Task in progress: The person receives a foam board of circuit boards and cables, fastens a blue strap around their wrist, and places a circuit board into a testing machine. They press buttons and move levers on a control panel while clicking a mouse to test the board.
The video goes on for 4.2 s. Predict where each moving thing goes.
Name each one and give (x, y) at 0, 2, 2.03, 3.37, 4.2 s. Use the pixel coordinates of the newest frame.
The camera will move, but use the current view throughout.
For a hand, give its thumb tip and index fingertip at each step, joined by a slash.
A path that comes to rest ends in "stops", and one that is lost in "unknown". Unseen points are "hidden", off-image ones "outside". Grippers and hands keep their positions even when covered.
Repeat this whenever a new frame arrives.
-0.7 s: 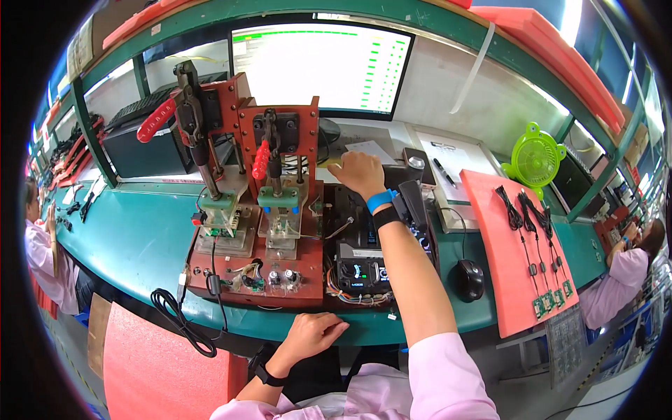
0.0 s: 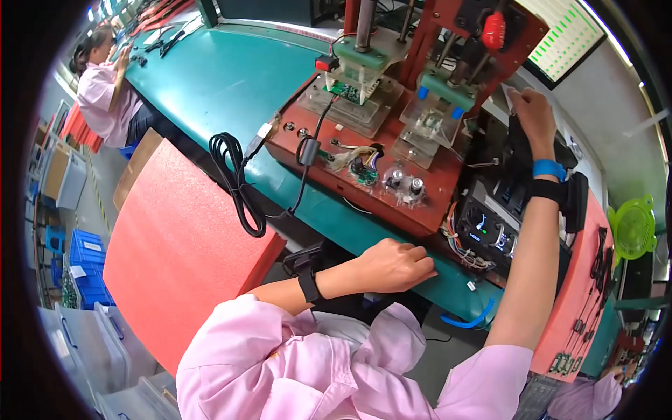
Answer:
black throttle lever: (536, 134) (523, 152) (523, 152) (518, 135) (524, 142)
left hand: (429, 274)/(414, 267) (412, 266)/(398, 265) stops
right hand: (506, 91)/(517, 107) (557, 145)/(558, 146) (560, 144)/(560, 145) (500, 86)/(509, 101) (553, 284)/(567, 277)

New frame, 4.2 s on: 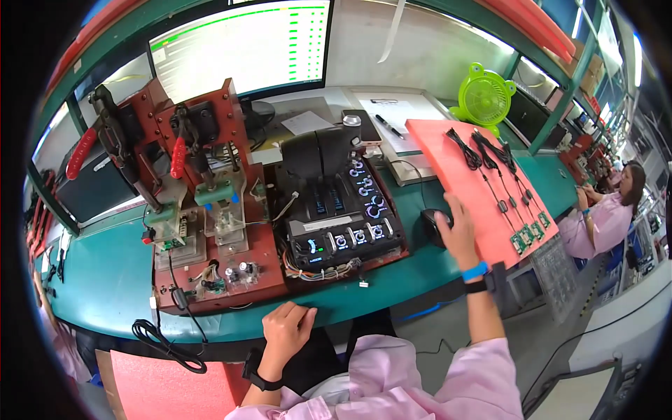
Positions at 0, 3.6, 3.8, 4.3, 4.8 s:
right hand: (440, 215)/(446, 198) (435, 233)/(437, 218) stops

